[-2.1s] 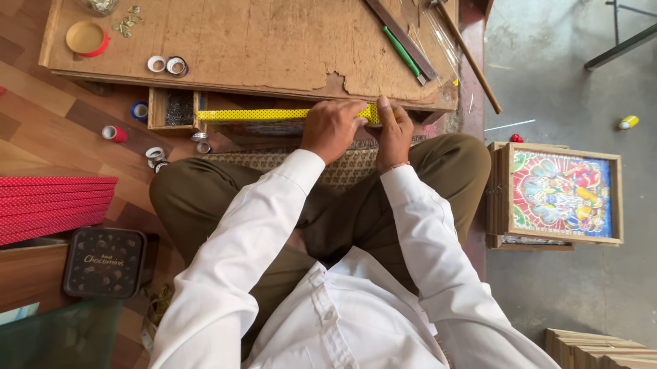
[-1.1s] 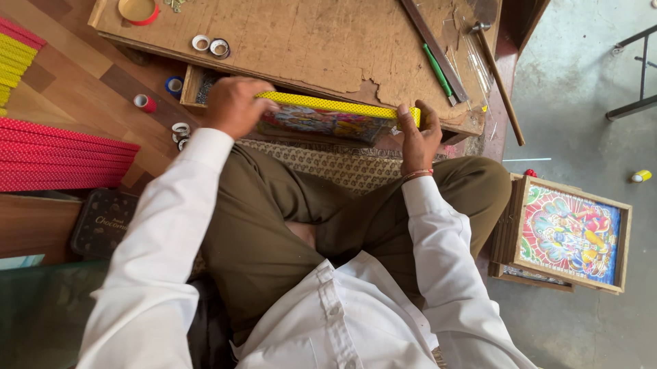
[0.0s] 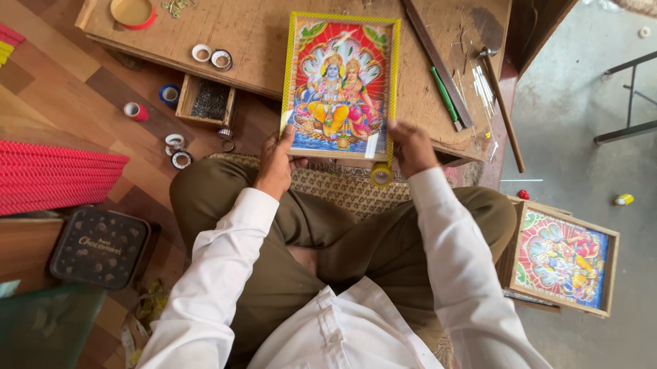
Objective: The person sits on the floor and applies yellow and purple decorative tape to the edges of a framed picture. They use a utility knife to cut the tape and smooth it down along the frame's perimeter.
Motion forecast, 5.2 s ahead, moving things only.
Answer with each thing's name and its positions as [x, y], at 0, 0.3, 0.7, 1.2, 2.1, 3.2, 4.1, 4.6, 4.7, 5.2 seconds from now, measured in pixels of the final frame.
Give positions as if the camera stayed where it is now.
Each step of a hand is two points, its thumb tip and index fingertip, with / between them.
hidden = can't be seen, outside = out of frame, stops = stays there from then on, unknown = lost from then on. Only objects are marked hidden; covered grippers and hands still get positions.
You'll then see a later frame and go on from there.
framed deity picture with yellow taped border: [341, 88] [337, 78] [336, 88] [334, 89] [336, 101] [336, 101] [341, 98] [337, 80] stops
yellow dotted tape roll: [381, 176] [370, 160] [370, 158] [348, 158] hidden hidden hidden hidden hidden hidden
left hand: [290, 122]/[299, 127] [291, 104]/[298, 112] [360, 172]/[358, 159] [355, 173]/[351, 160] [278, 142]/[271, 130] [282, 131]/[276, 132] [293, 144]/[290, 147] [295, 146]/[295, 147] stops
right hand: [391, 122]/[382, 123] [382, 129]/[372, 129] [386, 128]/[373, 128] [377, 130]/[371, 130] [380, 152]/[387, 137] [381, 147]/[383, 145] [302, 136]/[337, 136] [433, 111]/[425, 108] [477, 102]/[486, 97] [474, 115]/[489, 108]

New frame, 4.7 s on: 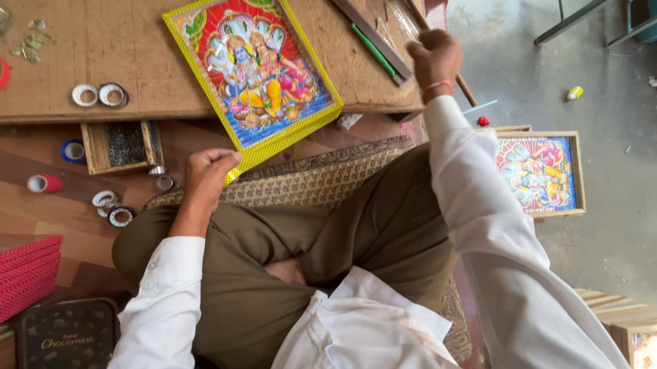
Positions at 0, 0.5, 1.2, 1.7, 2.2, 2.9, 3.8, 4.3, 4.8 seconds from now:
framed deity picture with yellow taped border: [254, 74] [254, 74] [254, 74] [254, 74] [254, 74] [254, 74] [254, 74] [249, 66] [298, 55]
clear glass offcut: hidden hidden hidden hidden hidden [311, 187] [412, 45] [389, 60] [405, 73]
left hand: [238, 154]/[239, 155] [241, 154]/[241, 154] [244, 148]/[247, 150] [246, 146]/[248, 148] [246, 142]/[249, 142] [248, 144]/[252, 140] [174, 91]/[136, 45] [226, 121]/[232, 112] [286, 94]/[294, 93]
right hand: [410, 45]/[418, 37] [412, 59]/[424, 48] [409, 41]/[419, 35] [369, 53]/[358, 18] [361, 8]/outside [268, 148]/[253, 122] [439, 56]/[436, 58] [407, 48]/[377, 53] [296, 157]/[311, 131]

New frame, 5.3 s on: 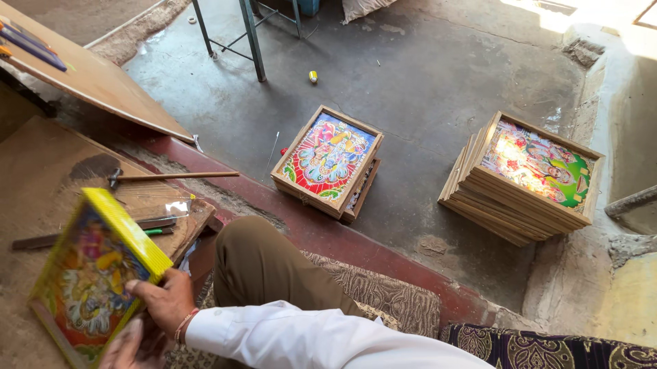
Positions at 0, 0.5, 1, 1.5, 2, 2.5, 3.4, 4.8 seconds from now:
framed deity picture with yellow taped border: [94, 279] outside outside outside outside outside outside outside
left hand: [134, 320]/[146, 310] outside outside outside outside outside outside outside
right hand: [129, 283]/[132, 285] [84, 307]/[69, 295] [96, 331]/[90, 321] [89, 323]/[91, 324] [98, 320]/[103, 318] [95, 318]/[104, 319] [94, 318]/[106, 319] outside

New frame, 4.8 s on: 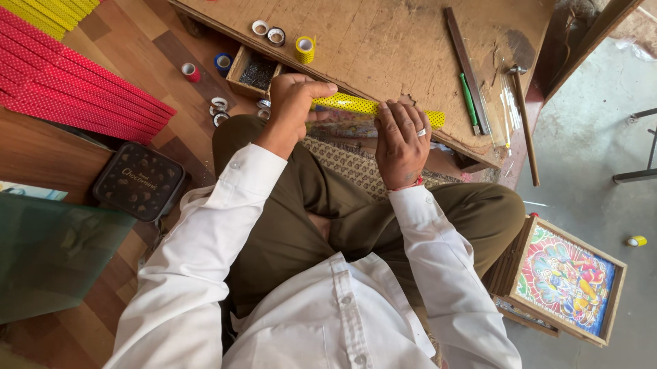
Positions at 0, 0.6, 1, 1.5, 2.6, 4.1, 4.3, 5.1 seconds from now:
framed deity picture with yellow taped border: [354, 115] [357, 115] [393, 114] [328, 93] [308, 89] [387, 71] [404, 67] [380, 68]
left hand: [332, 87]/[328, 90] [324, 78]/[330, 78] [372, 105]/[376, 94] [316, 78]/[318, 59] [301, 78]/[304, 33] [324, 99]/[306, 85] [330, 106]/[326, 108] [308, 71]/[296, 45]
right hand: [377, 119]/[382, 104] [383, 119]/[389, 103] [403, 122]/[408, 105] [343, 99]/[347, 88] [303, 95]/[309, 77] [418, 85]/[421, 86] [444, 84]/[439, 80] [382, 131]/[382, 132]

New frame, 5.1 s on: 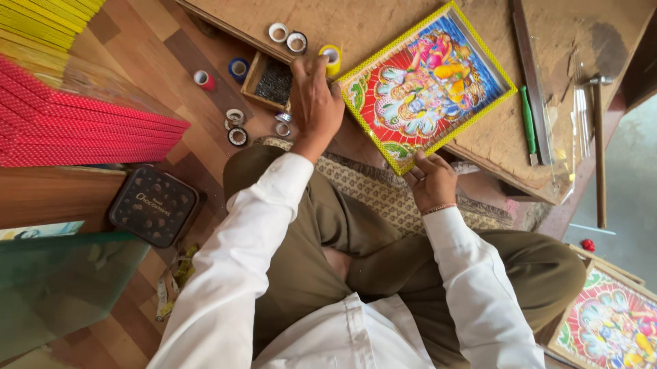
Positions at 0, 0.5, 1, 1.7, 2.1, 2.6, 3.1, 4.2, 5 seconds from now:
yellow dotted tape roll: [331, 58] outside [292, 0] stops
purple striped tape roll: [297, 42] [297, 42] [297, 40] [369, 96] [394, 156] [389, 159] [376, 145] [354, 140] [353, 141]
left hand: [338, 86]/[324, 58] [297, 9]/outside [304, 54]/[298, 48] [362, 113]/[362, 103] [389, 168]/[390, 158] [387, 174]/[386, 160] [392, 143]/[383, 139] [373, 139]/[360, 140] [373, 139]/[359, 139]
right hand: [422, 153]/[421, 154] [412, 149]/[410, 152] [406, 144]/[400, 145] [395, 143]/[392, 143] [408, 161]/[406, 137] [406, 158]/[404, 151] [434, 126]/[434, 124] [498, 97]/[501, 97] [490, 100]/[507, 94]

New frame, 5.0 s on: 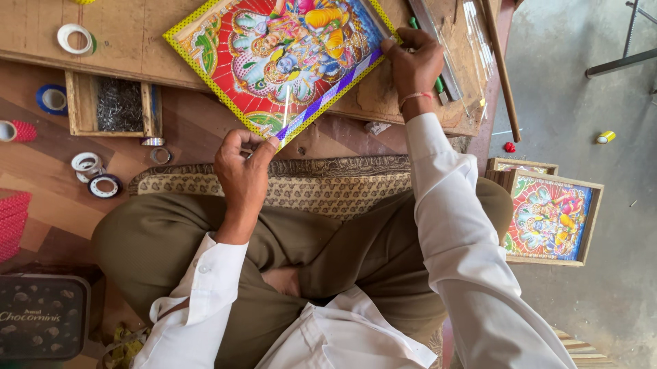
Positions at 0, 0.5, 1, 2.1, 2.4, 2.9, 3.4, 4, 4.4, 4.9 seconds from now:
purple striped tape roll: [251, 153] [253, 147] [253, 147] [251, 142] [248, 143] [257, 140] [264, 146] [269, 152] [268, 153] [273, 153]
left hand: [275, 139]/[260, 144] [272, 137]/[261, 142] [273, 139]/[260, 143] [274, 132]/[252, 122] [274, 133]/[256, 123] [275, 132]/[262, 119] [271, 135]/[266, 122] [271, 136]/[272, 128] [268, 133]/[272, 135] [284, 132]/[277, 144]
right hand: [389, 43]/[404, 31] [399, 34]/[404, 29] [399, 31]/[403, 31] [439, 62]/[459, 47] [447, 70]/[467, 59] [398, 74]/[405, 48] [297, 136]/[294, 103] [296, 138]/[294, 104] [296, 140]/[296, 108] [432, 48]/[450, 20]

